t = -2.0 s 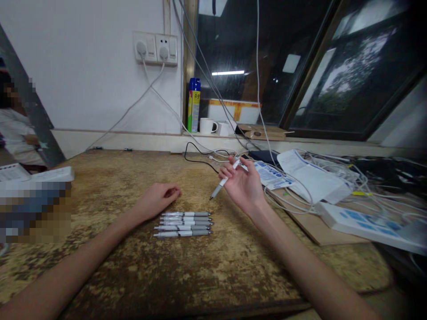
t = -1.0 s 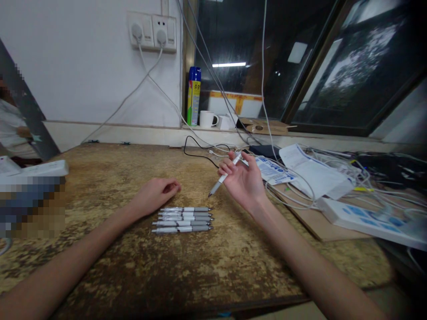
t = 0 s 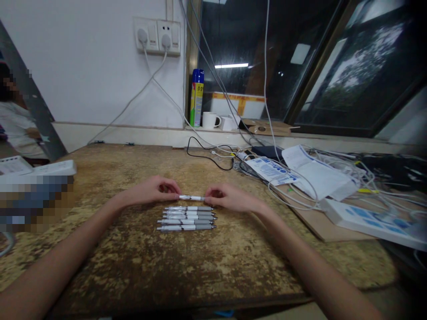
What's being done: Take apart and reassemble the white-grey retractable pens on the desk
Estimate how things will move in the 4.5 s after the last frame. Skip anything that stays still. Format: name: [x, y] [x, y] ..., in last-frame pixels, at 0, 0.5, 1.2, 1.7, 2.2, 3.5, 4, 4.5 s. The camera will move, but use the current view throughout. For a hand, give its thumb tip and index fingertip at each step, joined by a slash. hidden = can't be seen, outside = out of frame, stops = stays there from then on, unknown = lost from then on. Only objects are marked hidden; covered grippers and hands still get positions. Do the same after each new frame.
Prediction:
white-grey retractable pen: [191, 197] [190, 205] [190, 205] [190, 205] [192, 199] [193, 178] stops
white-grey retractable pen: [186, 228] [186, 228] [186, 228] [186, 228] [193, 221] [193, 192] stops
white-grey retractable pen: [189, 208] [189, 208] [189, 208] [189, 208] [192, 203] [193, 181] stops
white-grey retractable pen: [189, 212] [189, 212] [189, 212] [189, 212] [192, 207] [193, 184] stops
white-grey retractable pen: [189, 217] [189, 217] [189, 217] [189, 217] [193, 211] [193, 186] stops
white-grey retractable pen: [186, 221] [186, 221] [186, 221] [186, 221] [192, 216] [193, 189] stops
left hand: [181, 197]/[181, 199] [178, 205]/[179, 206] [184, 191]/[181, 196] [173, 190]/[178, 187] [174, 186]/[180, 180] [168, 179]/[175, 181] stops
right hand: [204, 200]/[205, 204] [203, 203]/[203, 205] [208, 190]/[209, 193] [204, 195]/[205, 193] [206, 192]/[202, 185] [217, 175]/[217, 185] stops

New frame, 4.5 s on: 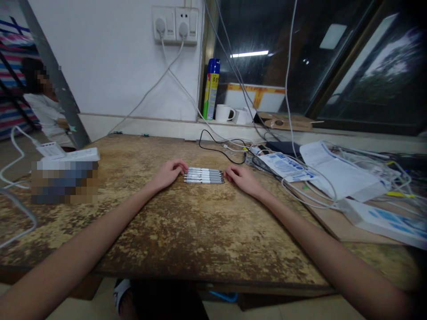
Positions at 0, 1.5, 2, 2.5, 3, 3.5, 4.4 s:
left hand: [181, 169]/[188, 172] [205, 186]/[208, 183] [206, 178]/[205, 180] [204, 175]/[206, 177] [206, 176]/[207, 178] stops
right hand: [227, 169]/[226, 179] [212, 184]/[212, 183] [213, 175]/[213, 185] [212, 177]/[212, 178] stops

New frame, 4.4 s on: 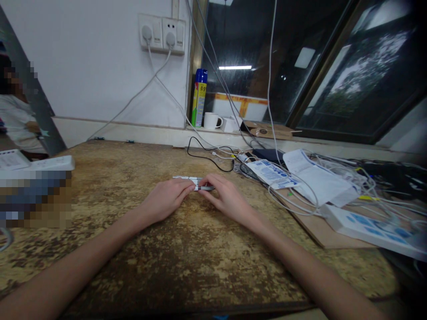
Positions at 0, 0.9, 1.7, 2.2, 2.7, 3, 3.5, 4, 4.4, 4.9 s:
white-grey retractable pen: [196, 188] [196, 181] [196, 178] [197, 177] stops
left hand: [194, 188]/[195, 192] [190, 184]/[195, 183] [187, 181]/[192, 180] [188, 180]/[194, 174] [183, 176]/[187, 174] [183, 176]/[186, 174] [184, 177]/[187, 176] stops
right hand: [200, 192]/[200, 189] [209, 183]/[205, 179] [217, 178]/[212, 181] [213, 174]/[212, 184] [221, 166]/[219, 182] [213, 173]/[211, 178] [214, 176]/[213, 175] stops

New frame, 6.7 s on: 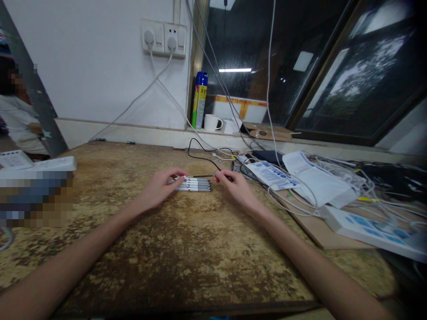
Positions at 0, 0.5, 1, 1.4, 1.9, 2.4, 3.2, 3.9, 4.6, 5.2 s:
white-grey retractable pen: [199, 177] [195, 184] [195, 187] [193, 183] [192, 187] [193, 191] [197, 190] [196, 190] [197, 189] [194, 186]
left hand: [186, 178]/[190, 179] [191, 187]/[196, 183] [193, 190]/[197, 187] [190, 186]/[194, 184] [191, 189]/[195, 186] [198, 195]/[203, 191] [196, 193]/[201, 189] [198, 193]/[200, 188] [196, 192]/[202, 188] [193, 188]/[197, 185]
right hand: [216, 173]/[215, 184] [206, 184]/[205, 187] [205, 184]/[204, 194] [214, 179]/[207, 181] [211, 181]/[205, 183] [205, 185]/[198, 186] [209, 194]/[199, 183] [211, 197]/[198, 181] [206, 191]/[200, 180] [212, 182]/[207, 177]

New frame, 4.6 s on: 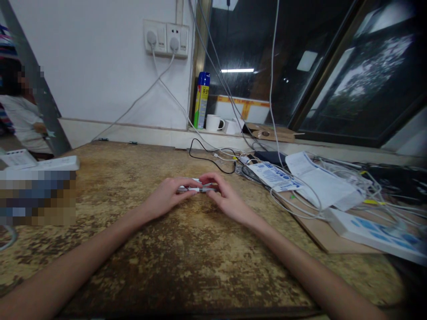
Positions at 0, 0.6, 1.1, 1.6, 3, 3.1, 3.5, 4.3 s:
left hand: [197, 193]/[203, 188] [194, 189]/[198, 185] [193, 189]/[197, 186] [194, 190]/[198, 187] [196, 191]/[199, 187] [196, 192]/[199, 189] [196, 191]/[198, 189] [197, 184]/[201, 187]
right hand: [207, 192]/[201, 181] [213, 183]/[208, 178] [211, 183]/[206, 179] [210, 183]/[204, 182] [208, 185]/[202, 184] [209, 183]/[203, 184] [207, 183]/[203, 185] [203, 183]/[200, 178]

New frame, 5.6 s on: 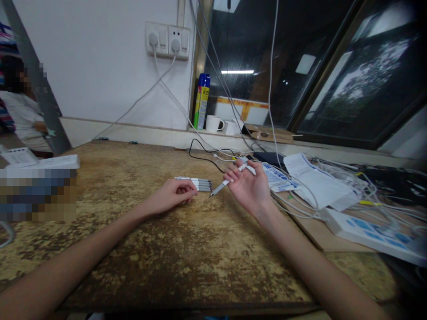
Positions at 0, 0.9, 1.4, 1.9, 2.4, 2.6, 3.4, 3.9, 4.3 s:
left hand: [198, 194]/[197, 198] [185, 184]/[184, 186] [186, 185]/[185, 187] [186, 186]/[185, 188] [187, 188]/[186, 190] [187, 187]/[185, 190] [187, 188]/[185, 191] [189, 188]/[189, 192] [193, 188]/[191, 190]
right hand: [246, 158]/[245, 167] [246, 160]/[243, 160] [246, 160]/[242, 159] [243, 161]/[241, 158] [243, 162]/[240, 158] [244, 161]/[242, 158] [242, 161]/[240, 158] [244, 158]/[242, 160] [228, 164]/[227, 162]

